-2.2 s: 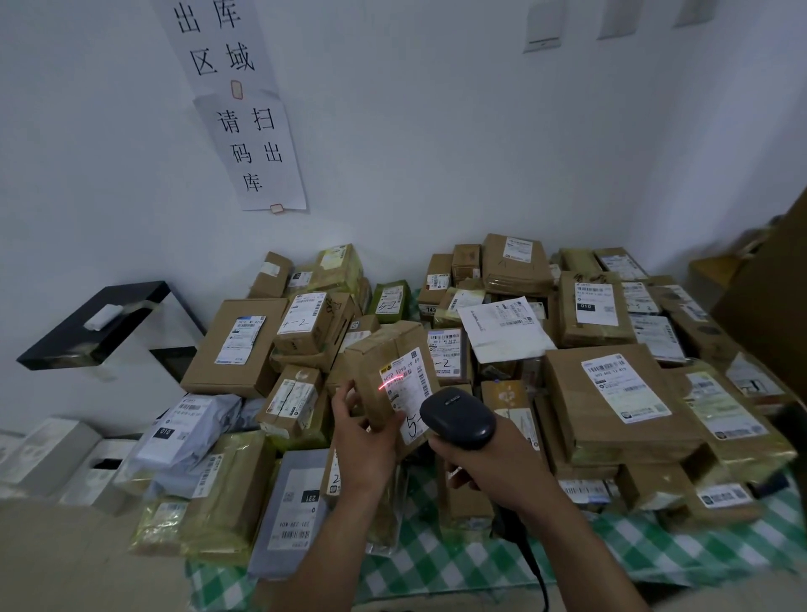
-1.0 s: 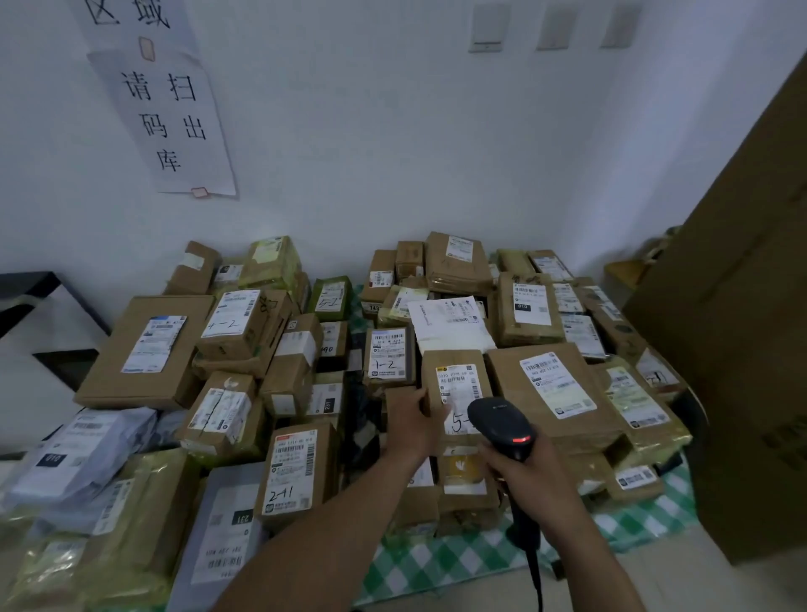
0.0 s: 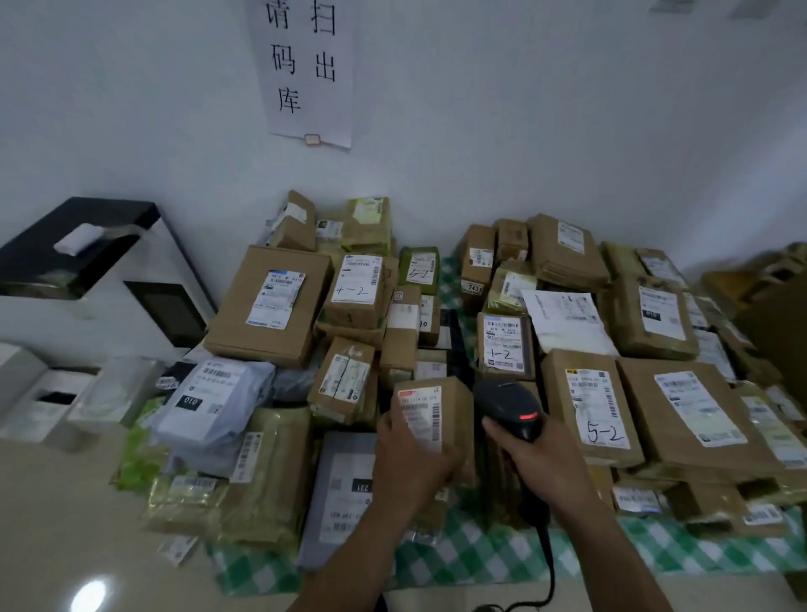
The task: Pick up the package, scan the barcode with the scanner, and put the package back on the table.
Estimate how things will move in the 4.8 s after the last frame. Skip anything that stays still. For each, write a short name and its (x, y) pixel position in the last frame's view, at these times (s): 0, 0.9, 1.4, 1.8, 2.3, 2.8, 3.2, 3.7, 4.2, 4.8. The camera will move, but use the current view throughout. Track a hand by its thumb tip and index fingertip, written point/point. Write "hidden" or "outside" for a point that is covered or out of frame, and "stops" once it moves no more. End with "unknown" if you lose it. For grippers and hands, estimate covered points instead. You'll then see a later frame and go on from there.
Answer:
black barcode scanner: (509, 409) (489, 318) (427, 327) (421, 325) (443, 316) (600, 322) (619, 336) (548, 334) (540, 347) (527, 346)
small brown box marked 2-11: (431, 427) (428, 313) (364, 260) (346, 264) (365, 255) (542, 287) (579, 291) (571, 295) stops
long narrow brown box: (401, 333) (401, 333) (401, 333) (401, 333) (401, 333) (401, 333) (401, 333) (401, 333) (401, 333) (428, 322)
left hand: (462, 455)/(399, 392) (405, 354)/(387, 325) (339, 261)/(323, 241) (333, 259)/(315, 235) (345, 249)/(330, 228) (532, 280)/(519, 287) (564, 291)/(556, 299) (462, 396)/(439, 366) (445, 370)/(434, 339) (427, 365)/(400, 327)
right hand: (484, 420)/(494, 429) (449, 341)/(459, 319) (409, 348)/(415, 333) (401, 341)/(412, 332) (423, 335)/(429, 333) (574, 320)/(568, 331) (589, 334)/(587, 346) (525, 338)/(524, 341) (516, 350)/(514, 352) (503, 354)/(503, 359)

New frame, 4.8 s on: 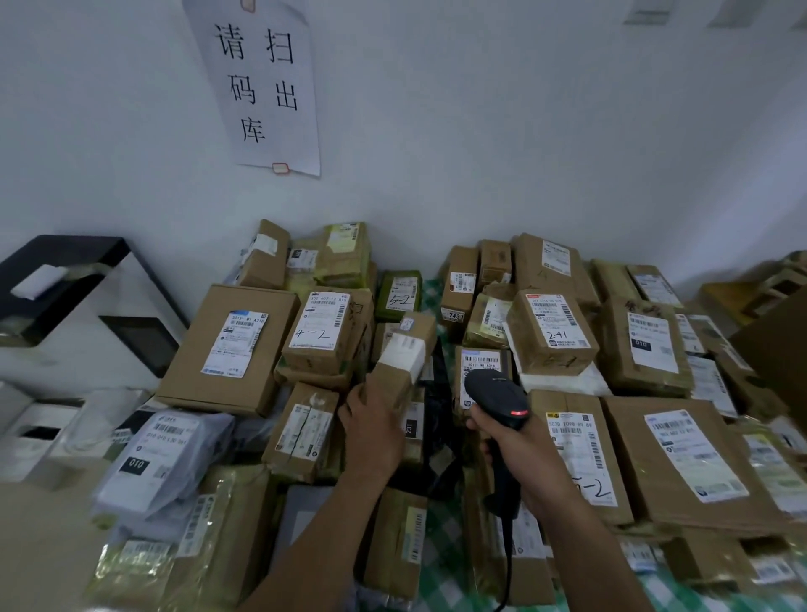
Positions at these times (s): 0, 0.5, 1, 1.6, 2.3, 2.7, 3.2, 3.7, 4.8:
black barcode scanner: (497, 400) (501, 376) (521, 378) (435, 386) (427, 386) (506, 366) (706, 379) (716, 385) (475, 369)
long narrow brown box: (401, 361) (415, 383) (407, 378) (358, 329) (355, 327) (429, 311) (622, 293) (616, 342) (610, 349)
yellow-taped box labeled 231: (410, 424) (410, 424) (410, 424) (410, 424) (410, 424) (410, 424) (410, 424) (410, 424) (402, 407)
left hand: (396, 414)/(366, 372) (377, 463)/(352, 403) (360, 470)/(338, 407) (289, 397)/(294, 337) (291, 391)/(293, 333) (403, 381)/(372, 328) (635, 329)/(618, 333) (641, 376)/(627, 376) (434, 431)/(379, 385)
right hand: (470, 410)/(470, 414) (459, 373)/(484, 356) (467, 371)/(493, 360) (409, 405)/(418, 386) (403, 405)/(413, 384) (472, 373)/(487, 358) (671, 362)/(669, 359) (687, 367)/(675, 372) (450, 376)/(454, 372)

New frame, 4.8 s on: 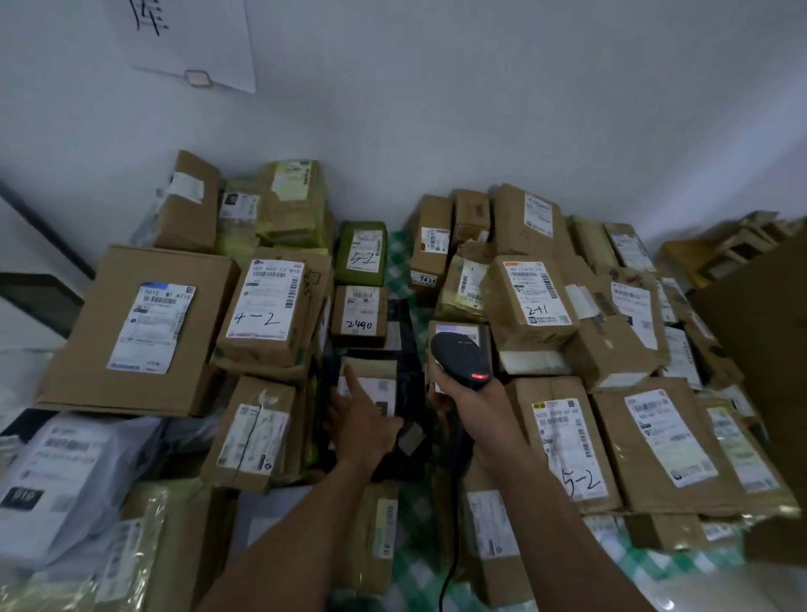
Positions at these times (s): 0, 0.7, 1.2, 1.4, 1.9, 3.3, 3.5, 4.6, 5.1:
black barcode scanner: (460, 362) (487, 415) (490, 422) (464, 430) (441, 441) (620, 443) (632, 452) (498, 456) (496, 480)
yellow-taped box labeled 231: (369, 392) (400, 430) (389, 397) (375, 371) (360, 338) (517, 381) (543, 399) (577, 392) (577, 392)
small taped brown box with barcode sticker: (371, 536) (371, 536) (371, 536) (371, 536) (371, 536) (371, 536) (371, 536) (371, 539) (393, 494)
left hand: (406, 417)/(343, 366) (414, 461)/(355, 392) (371, 455)/(322, 407) (366, 410)/(318, 362) (356, 367)/(301, 302) (522, 429)/(518, 416) (553, 447)/(545, 429) (424, 532)/(374, 463) (427, 534)/(369, 458)
right hand: (431, 370)/(435, 365) (435, 437)/(448, 403) (451, 438)/(459, 413) (426, 456)/(438, 424) (403, 475)/(418, 427) (578, 441)/(587, 427) (594, 446)/(597, 434) (466, 470)/(471, 449) (464, 493)/(473, 471)

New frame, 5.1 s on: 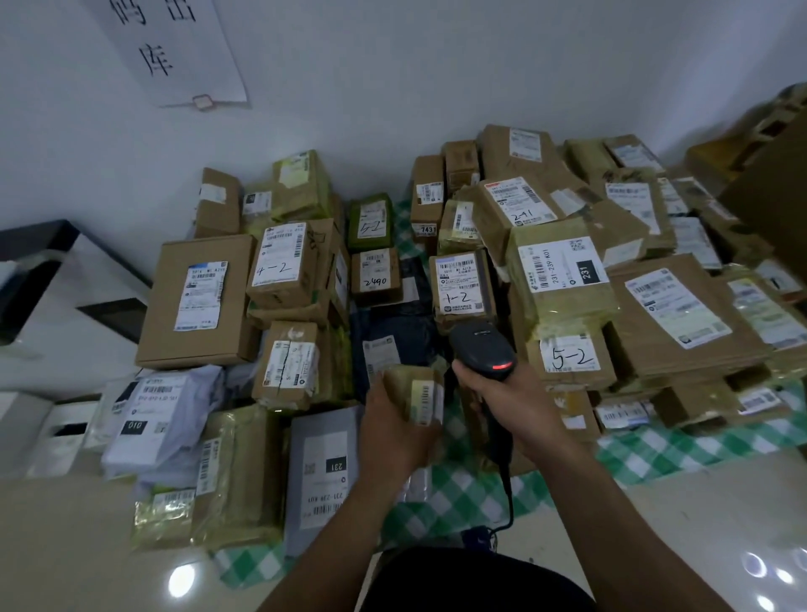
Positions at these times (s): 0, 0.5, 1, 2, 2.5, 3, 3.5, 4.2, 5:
black barcode scanner: (483, 351) (473, 336) (480, 307) (428, 334) (431, 334) (494, 212) (483, 134) (460, 146) (439, 169)
small taped brown box with barcode sticker: (415, 401) (411, 363) (394, 333) (341, 256) (341, 258) (396, 201) (443, 161) (470, 163) (470, 163)
green package marked 5-2: (371, 222) (371, 222) (371, 222) (371, 222) (371, 222) (371, 222) (371, 222) (371, 222) (374, 185)
left hand: (442, 420)/(385, 370) (427, 400)/(382, 327) (370, 358)/(349, 331) (333, 285)/(292, 247) (336, 286)/(293, 248) (398, 221)/(366, 215) (440, 155)/(432, 173) (416, 187)/(416, 196) (405, 210)/(356, 198)
right hand: (454, 364)/(464, 349) (433, 359)/(447, 330) (445, 320)/(451, 307) (402, 360)/(414, 322) (404, 360)/(413, 329) (457, 227)/(461, 237) (455, 141)/(460, 151) (435, 153)/(439, 160) (418, 177)/(421, 178)

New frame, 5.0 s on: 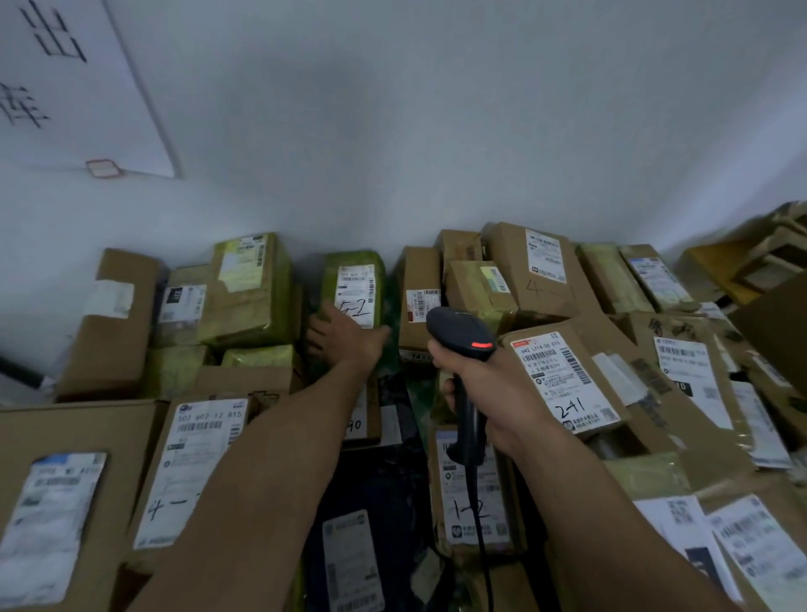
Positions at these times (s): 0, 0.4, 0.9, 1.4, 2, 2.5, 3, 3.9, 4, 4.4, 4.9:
black barcode scanner: (460, 337) (561, 395) outside outside hidden hidden outside outside outside outside outside
green package marked 5-2: (353, 297) (409, 332) outside outside outside outside outside outside outside stops
left hand: (391, 330)/(326, 307) (472, 435)/(334, 355) outside unknown
right hand: (429, 344)/(433, 346) (507, 396)/(513, 380) outside unknown

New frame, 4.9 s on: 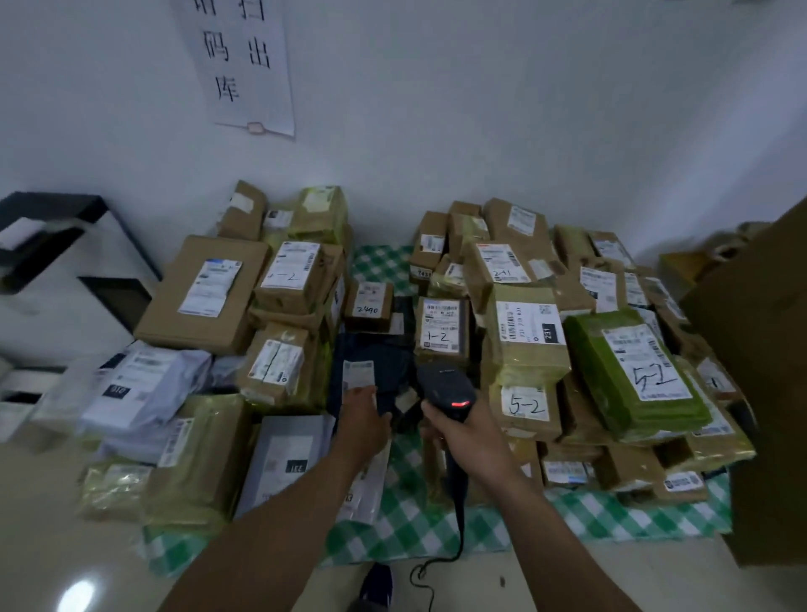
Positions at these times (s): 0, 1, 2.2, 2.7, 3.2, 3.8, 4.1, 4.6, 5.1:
black barcode scanner: (446, 391) (437, 378) (458, 315) (487, 306) (505, 308) (369, 318) (368, 327) (374, 323) (513, 216)
dark blue mailer bag: (372, 372) (371, 363) (376, 316) (402, 317) (406, 294) (325, 236) (317, 235) (324, 231) (465, 194)
left hand: (387, 416)/(373, 396) (362, 385)/(368, 382) (355, 348)/(358, 344) (379, 328)/(370, 319) (354, 285)/(350, 278) (287, 246)/(275, 240) (285, 245)/(274, 240) (292, 242)/(279, 235) (427, 194)/(423, 193)
right hand: (415, 401)/(432, 382) (408, 383)/(429, 376) (426, 312)/(438, 308) (442, 325)/(459, 306) (461, 317)/(480, 301) (348, 348)/(358, 324) (346, 351)/(357, 331) (353, 349)/(362, 324) (477, 223)/(488, 221)

